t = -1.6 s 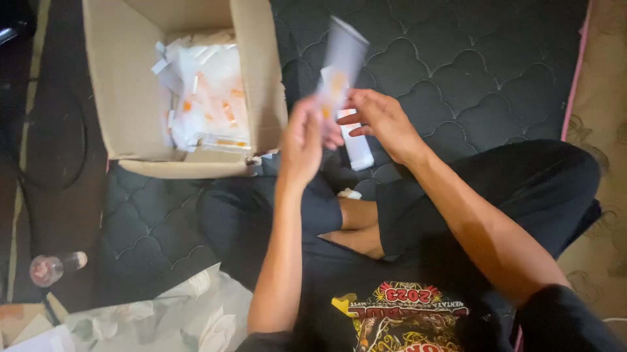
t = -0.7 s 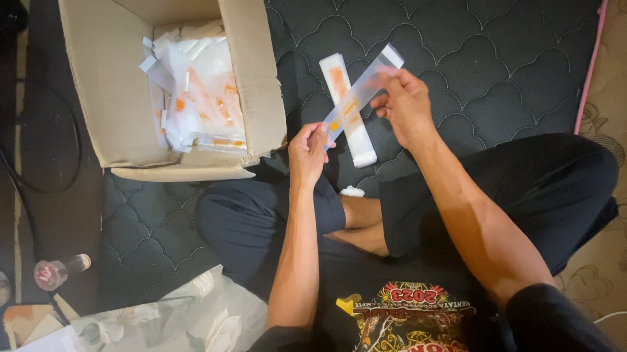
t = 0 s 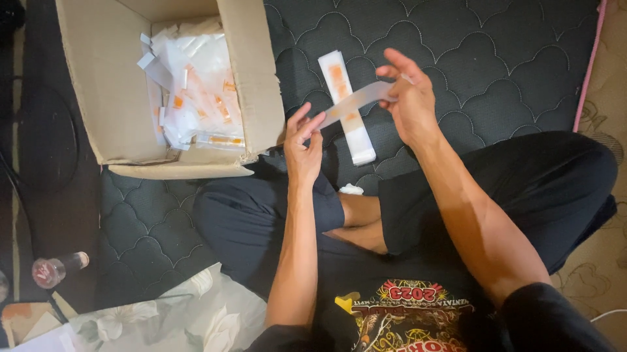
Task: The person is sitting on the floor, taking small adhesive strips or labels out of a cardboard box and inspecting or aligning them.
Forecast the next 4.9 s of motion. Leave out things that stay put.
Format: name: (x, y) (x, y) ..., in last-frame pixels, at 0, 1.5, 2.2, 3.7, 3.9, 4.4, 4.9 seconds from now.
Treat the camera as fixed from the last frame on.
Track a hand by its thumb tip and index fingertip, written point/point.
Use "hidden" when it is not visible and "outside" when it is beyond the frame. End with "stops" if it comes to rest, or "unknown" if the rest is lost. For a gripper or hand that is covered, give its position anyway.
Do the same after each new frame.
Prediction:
translucent plastic sleeve with orange print: (355, 101) (360, 99) (359, 108) (351, 119) (351, 126) stops
left hand: (313, 131)/(324, 114) (325, 138)/(325, 134) (335, 129)/(333, 129) (345, 121)/(351, 116) (348, 119)/(353, 120) stops
right hand: (393, 94)/(386, 53) (394, 82)/(396, 77) (381, 85)/(382, 66) (363, 99)/(366, 98) (357, 111)/(361, 110) (354, 113)/(355, 113) (356, 111)/(354, 115)

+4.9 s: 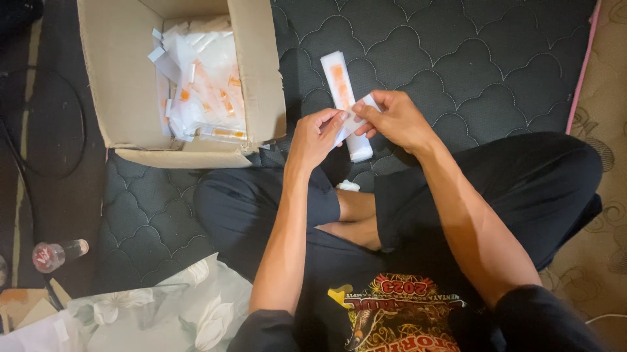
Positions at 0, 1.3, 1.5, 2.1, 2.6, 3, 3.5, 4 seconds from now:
right hand: (355, 106)/(353, 111) (357, 111)/(355, 115) (355, 110)/(354, 113) (353, 111)/(353, 116) (355, 105)/(354, 109) (354, 107)/(353, 110) (353, 106)/(351, 110) (375, 94)/(373, 98)

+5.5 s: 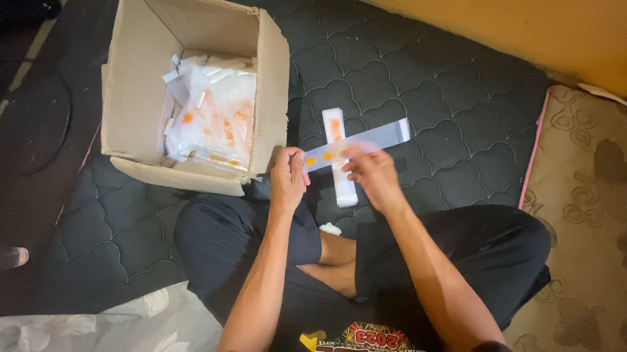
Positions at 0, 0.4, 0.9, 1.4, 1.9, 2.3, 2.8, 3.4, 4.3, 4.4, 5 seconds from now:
translucent plastic sleeve with orange print: (353, 146) (351, 146) (354, 146) (355, 146) (354, 137) (356, 148) (349, 165) (352, 159) (358, 148) (358, 145) (365, 139)
left hand: (299, 154)/(303, 156) (297, 153)/(302, 154) (299, 153)/(304, 155) (308, 155)/(308, 153) (305, 156)/(306, 152) (313, 168)/(311, 164) (339, 176)/(322, 154) (330, 167)/(333, 174) (316, 160)/(319, 163) (315, 159)/(318, 163) (311, 155)/(317, 159)
right hand: (350, 149)/(348, 149) (357, 148)/(347, 157) (386, 133)/(381, 145) (388, 133)/(383, 138) (390, 128)/(385, 137) (391, 144)/(403, 122) (376, 149)/(376, 132) (378, 138)/(381, 124) (340, 164)/(338, 165) (365, 143)/(364, 146) (392, 143)/(396, 125)

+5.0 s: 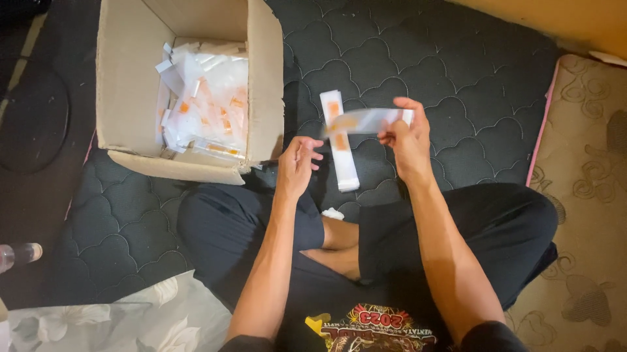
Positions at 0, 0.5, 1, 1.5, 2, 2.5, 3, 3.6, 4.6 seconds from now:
translucent plastic sleeve with orange print: (364, 120) (343, 139) (355, 129) (345, 129) (345, 128) (346, 126) (364, 132) (354, 131) (350, 133)
left hand: (309, 140)/(316, 144) (351, 140)/(339, 118) (313, 144)/(313, 140) (297, 139)/(300, 137) (297, 138)/(300, 137) (297, 139)/(299, 138) (314, 141)/(316, 139) (287, 145)/(296, 138) (288, 144)/(297, 137)
right hand: (393, 123)/(396, 104) (357, 133)/(360, 127) (395, 113)/(401, 108) (386, 116)/(391, 112) (386, 117)/(390, 113) (376, 118)/(379, 113) (345, 136)/(342, 143) (383, 118)/(381, 122) (379, 118)/(381, 117)

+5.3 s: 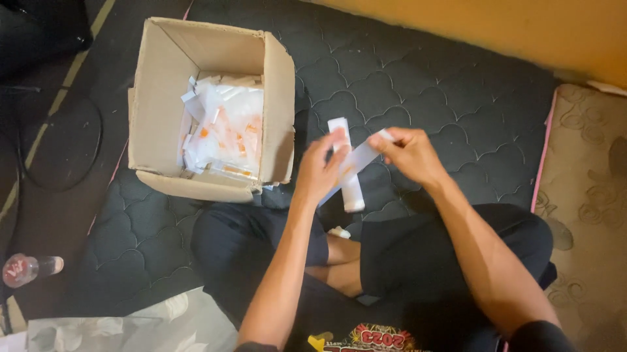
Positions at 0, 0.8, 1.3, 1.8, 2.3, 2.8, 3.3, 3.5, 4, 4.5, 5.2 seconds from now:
translucent plastic sleeve with orange print: (353, 164) (354, 157) (351, 154) (350, 153) (351, 154) (344, 148) (358, 148) (345, 163) (362, 147) (359, 148) (354, 146)
left hand: (346, 148)/(343, 131) (315, 175)/(321, 170) (311, 172)/(315, 169) (310, 171)/(314, 169) (310, 171)/(314, 169) (308, 169)/(312, 167) (332, 179)/(335, 172) (346, 172)/(346, 171) (347, 189)/(352, 189) (342, 182)/(332, 157) (313, 168)/(312, 161)
right hand: (371, 140)/(371, 144) (377, 136)/(378, 143) (377, 137)/(377, 141) (377, 138)/(376, 141) (377, 138)/(377, 140) (361, 147)/(360, 144) (362, 142)/(362, 156) (348, 155)/(348, 166) (372, 139)/(366, 147) (366, 140)/(359, 135) (387, 130)/(387, 130)

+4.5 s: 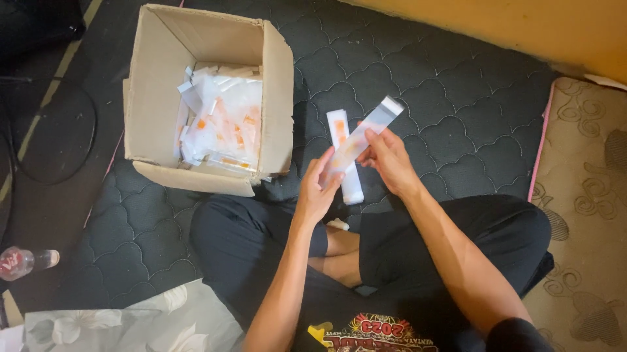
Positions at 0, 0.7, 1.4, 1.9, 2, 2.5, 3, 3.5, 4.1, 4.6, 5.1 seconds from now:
translucent plastic sleeve with orange print: (360, 139) (355, 137) (357, 139) (367, 132) (364, 132) (358, 139) (347, 153) (368, 137) (350, 187) (346, 142) (347, 153)
left hand: (342, 173)/(332, 148) (313, 159)/(313, 152) (323, 132)/(308, 114) (353, 175)/(350, 166) (353, 177)/(351, 169) (315, 156)/(316, 149) (324, 136)/(327, 121) (317, 138)/(307, 123) (360, 173)/(352, 170) (343, 160)/(338, 144) (342, 178)/(332, 162)
right hand: (367, 131)/(360, 126) (388, 121)/(388, 121) (365, 138)/(362, 141) (365, 136)/(369, 133) (365, 137)/(367, 131) (394, 132)/(414, 110) (363, 148)/(351, 146) (383, 144)/(371, 140) (360, 160)/(362, 163) (355, 152)/(352, 148) (360, 165)/(359, 156)

